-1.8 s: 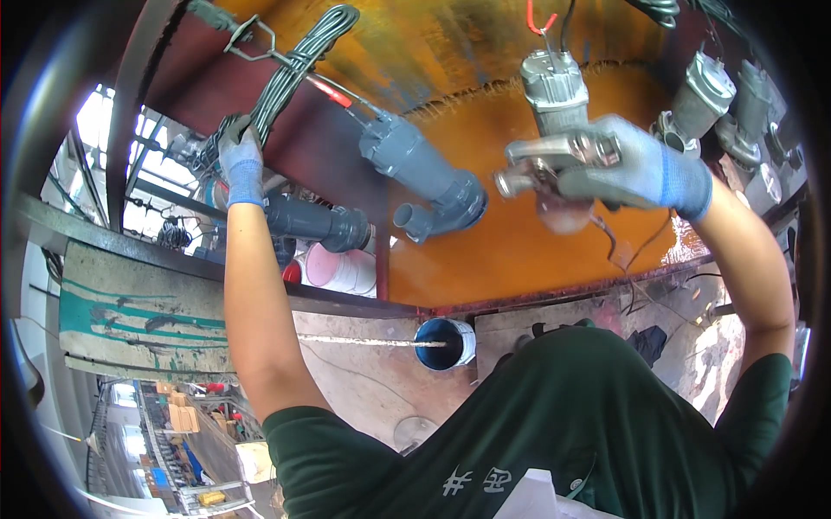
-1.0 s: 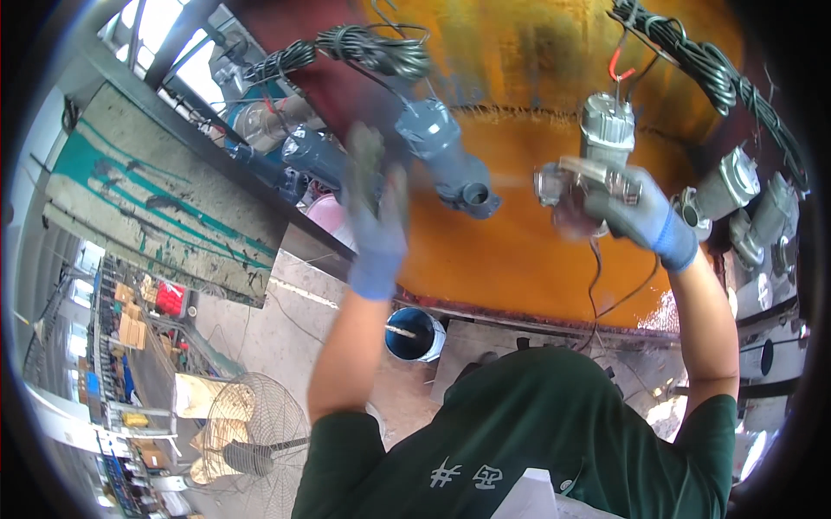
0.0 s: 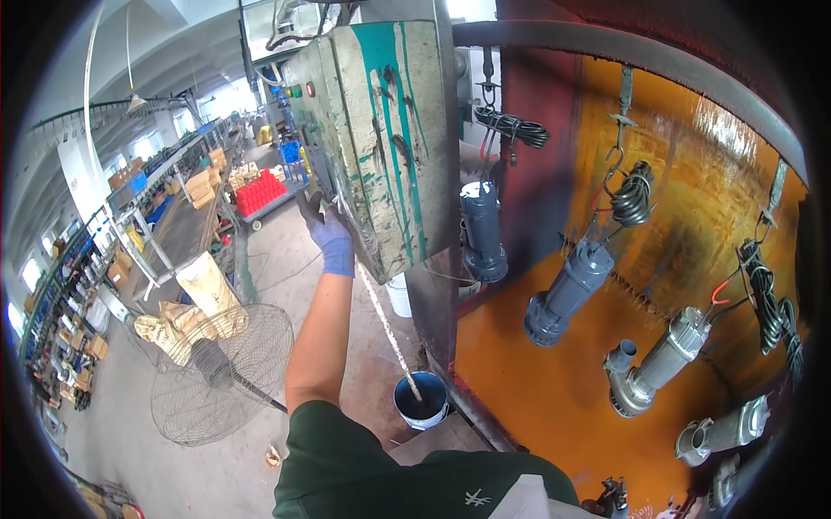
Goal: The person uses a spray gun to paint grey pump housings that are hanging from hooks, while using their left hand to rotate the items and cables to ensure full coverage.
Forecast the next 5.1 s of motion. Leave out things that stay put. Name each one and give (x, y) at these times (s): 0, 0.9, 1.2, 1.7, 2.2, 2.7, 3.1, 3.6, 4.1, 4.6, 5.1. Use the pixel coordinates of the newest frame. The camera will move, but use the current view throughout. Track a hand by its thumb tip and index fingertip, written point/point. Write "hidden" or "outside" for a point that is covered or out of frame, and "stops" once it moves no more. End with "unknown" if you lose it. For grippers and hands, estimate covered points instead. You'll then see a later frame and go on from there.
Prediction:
metal spray gun: (610, 497) (614, 470) (672, 404) (690, 361) (682, 352) (703, 258) (684, 269) (673, 275) (672, 322) (601, 418) (571, 469)
coiled black cable bundle: (632, 195) (632, 195) (632, 195) (632, 195) (586, 160) (592, 157) (600, 161) (598, 159) (602, 157) (602, 160) (586, 163)
left hand: (332, 211)/(297, 193) (362, 338)/(369, 341) (392, 454)/(388, 453) (588, 214)/(595, 184) (559, 177)/(546, 163) (537, 159)/(530, 145) (548, 163)/(540, 150) (546, 165)/(539, 151) (541, 156)/(537, 145) (547, 164)/(539, 150) (541, 172)/(530, 153)
right hand: (599, 488)/(600, 477) (612, 475)/(618, 457) (670, 415)/(672, 401) (688, 378)/(691, 360) (681, 366)/(678, 352) (698, 272)/(693, 257) (682, 277)/(689, 269) (671, 294)/(675, 288) (673, 330)/(672, 339) (597, 424)/(597, 418) (567, 472)/(566, 472)

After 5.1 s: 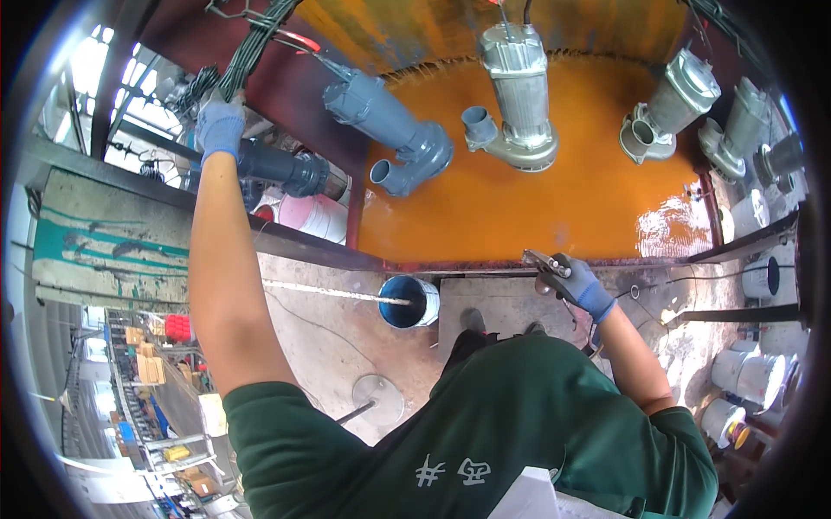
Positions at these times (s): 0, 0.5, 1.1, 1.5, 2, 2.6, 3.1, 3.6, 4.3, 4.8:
metal spray gun: (547, 267) (425, 119) (393, 136) (456, 212) (551, 276) (542, 229) (409, 70) (467, 104) (576, 284) (614, 298)
blue-grey pump: (390, 130) (367, 120) (371, 134) (387, 135) (372, 123) (347, 134) (362, 131) (366, 122) (362, 128) (389, 149)
coiled black cable bundle: (256, 42) (245, 46) (254, 41) (256, 43) (243, 51) (278, 32) (287, 23) (274, 36) (293, 20) (307, 40)
left hand: (240, 91)/(221, 90) (229, 87)/(218, 83) (235, 76)/(224, 66) (238, 82)/(226, 75) (252, 102)/(227, 75) (214, 80)/(205, 64) (247, 60)/(228, 53) (247, 66)/(230, 56) (260, 67)/(233, 47) (470, 48)/(461, 17)
right hand: (543, 275)/(545, 273) (427, 137)/(452, 147) (394, 157)/(392, 154) (457, 223)/(463, 222) (544, 284)/(547, 285) (544, 241)/(548, 240) (406, 89)/(427, 83) (470, 122)/(480, 125) (570, 292)/(573, 291) (609, 305)/(611, 300)

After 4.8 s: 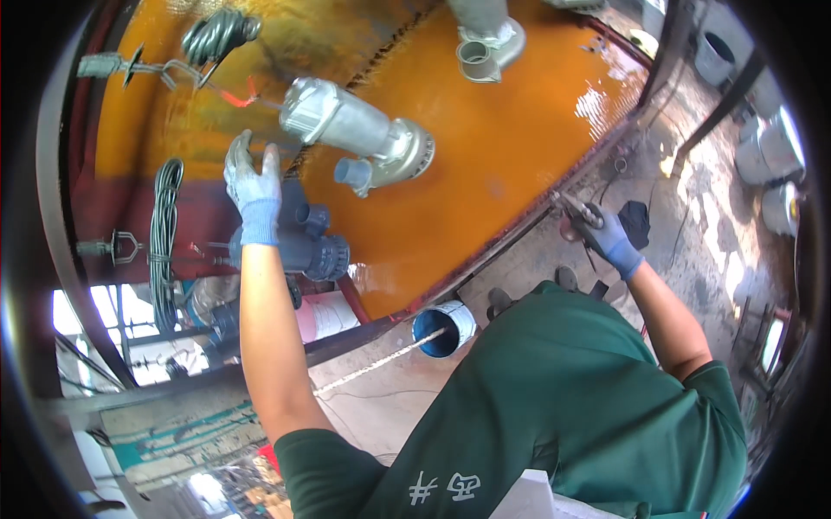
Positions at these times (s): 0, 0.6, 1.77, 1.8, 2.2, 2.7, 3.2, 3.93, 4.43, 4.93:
metal spray gun: (575, 213) (537, 234) (508, 212) (508, 212) (498, 222) (515, 194) (510, 206) (531, 192) (522, 226) (526, 214)
silver pump with blue-grey outlet: (357, 132) (349, 136) (367, 144) (367, 144) (354, 136) (343, 134) (343, 144) (337, 144) (340, 131) (336, 117)
left hand: (271, 148)/(247, 133) (264, 110)/(253, 119) (299, 118)/(290, 109) (299, 118)/(291, 110) (280, 146)/(268, 136) (254, 128)/(258, 126) (254, 100)/(262, 105) (241, 124)/(252, 123) (255, 96)/(260, 98) (266, 105)/(262, 89)
right hand: (574, 224)/(575, 216) (537, 249)/(541, 242) (508, 228)/(515, 224) (509, 222)/(516, 219) (502, 229)/(509, 224) (515, 204)/(521, 203) (514, 220)/(522, 214) (531, 204)/(538, 203) (520, 234)/(515, 241) (530, 215)/(519, 214)

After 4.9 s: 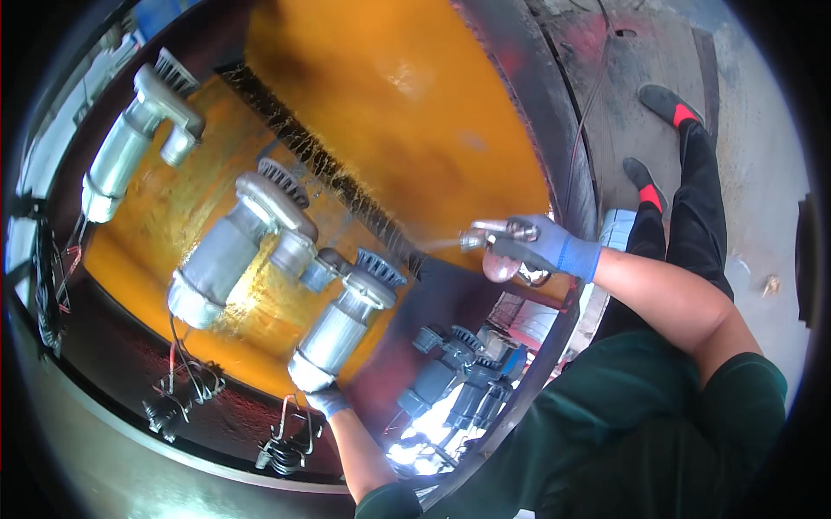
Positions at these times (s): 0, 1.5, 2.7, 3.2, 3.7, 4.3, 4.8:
metal spray gun: (499, 241) (478, 211) (450, 269) (460, 277) (484, 314) (461, 313) (490, 362)
silver pump with blue-grey outlet: (343, 320) (345, 342) (356, 330) (361, 337) (351, 325) (361, 332) (363, 338)
left hand: (318, 361)/(307, 354) (326, 374)/(307, 366) (327, 381)/(329, 365) (310, 393)/(325, 377) (306, 369)/(315, 351) (323, 374)/(323, 361) (342, 365)/(324, 354)
right hand: (497, 248)/(496, 242) (479, 227)/(485, 231) (457, 282)/(474, 263) (465, 295)/(482, 281) (489, 316)/(502, 299) (481, 327)/(481, 303) (511, 363)/(502, 341)

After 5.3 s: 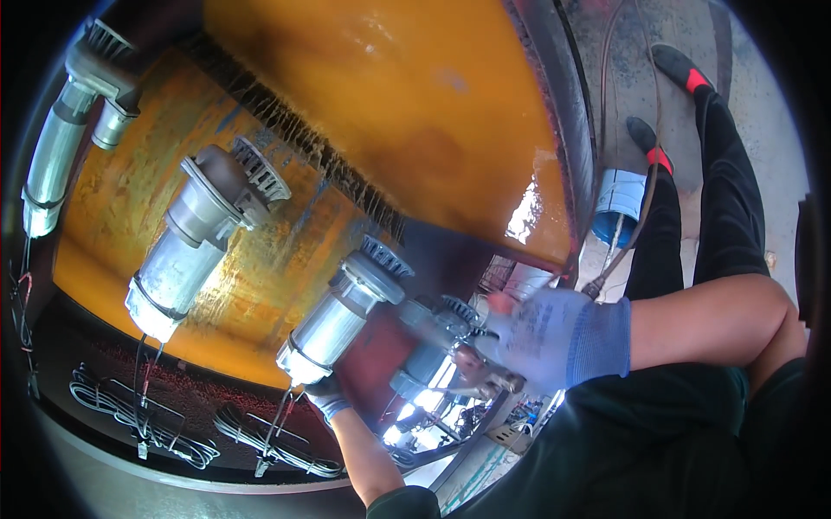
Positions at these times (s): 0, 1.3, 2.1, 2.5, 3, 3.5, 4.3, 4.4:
metal spray gun: (483, 370) (498, 267) (509, 310) (432, 417) (365, 513) (372, 460) (323, 409) (341, 422)
silver pump with blue-grey outlet: (339, 315) (333, 313) (352, 305) (341, 303) (337, 447) (349, 421) (340, 431) (337, 443)
coiled black cable bundle: (273, 444) (273, 444) (273, 444) (273, 444) (288, 460) hidden hidden hidden
left hand: (314, 360)/(307, 346) (299, 382)/(290, 378) (341, 372)/(329, 371) (344, 349)/(329, 347) (260, 463)/(252, 462) (246, 461)/(231, 450) (263, 459)/(255, 451) (276, 465)/(268, 460)
right hand: (514, 358)/(496, 340) (509, 284)/(513, 261) (530, 318)/(535, 294) (462, 429)/(437, 420) outside (383, 469)/(363, 470) (344, 419)/(328, 410) (360, 432)/(350, 421)

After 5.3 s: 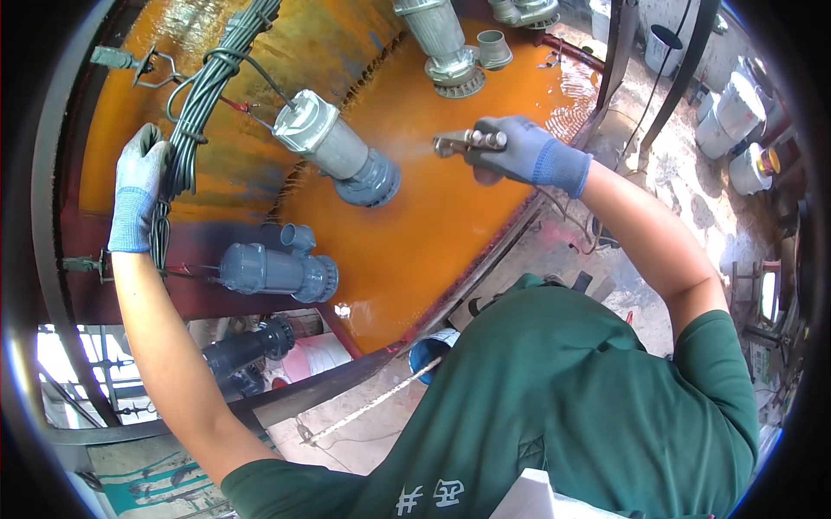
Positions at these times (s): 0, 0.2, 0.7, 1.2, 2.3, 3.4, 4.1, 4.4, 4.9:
metal spray gun: (467, 144) (461, 148) (473, 167) (466, 145) (517, 121) (497, 108) (421, 98) (515, 141) (480, 167)
silver pump with blue-grey outlet: (335, 148) (335, 149) (369, 123) (371, 119) (354, 136) (344, 157) (346, 144) (351, 138) (365, 137)
coiled black cable bundle: (208, 91) (212, 85) (230, 73) (203, 119) (186, 121) (194, 84) (200, 78) (215, 51) (243, 29)
left hand: (159, 141)/(154, 150) (153, 155)/(147, 162) (200, 50)/(198, 29) (202, 104)/(200, 87) (182, 160)/(174, 143) (157, 152)/(160, 146) (177, 135)/(177, 129) (183, 116)/(163, 103) outside
right hand: (471, 163)/(481, 161) (466, 167)/(480, 162) (480, 177)/(491, 175) (471, 161)/(483, 149) (519, 137)/(523, 139) (512, 123)/(514, 125) (439, 114)/(451, 110) (522, 152)/(525, 154) (484, 172)/(492, 174)

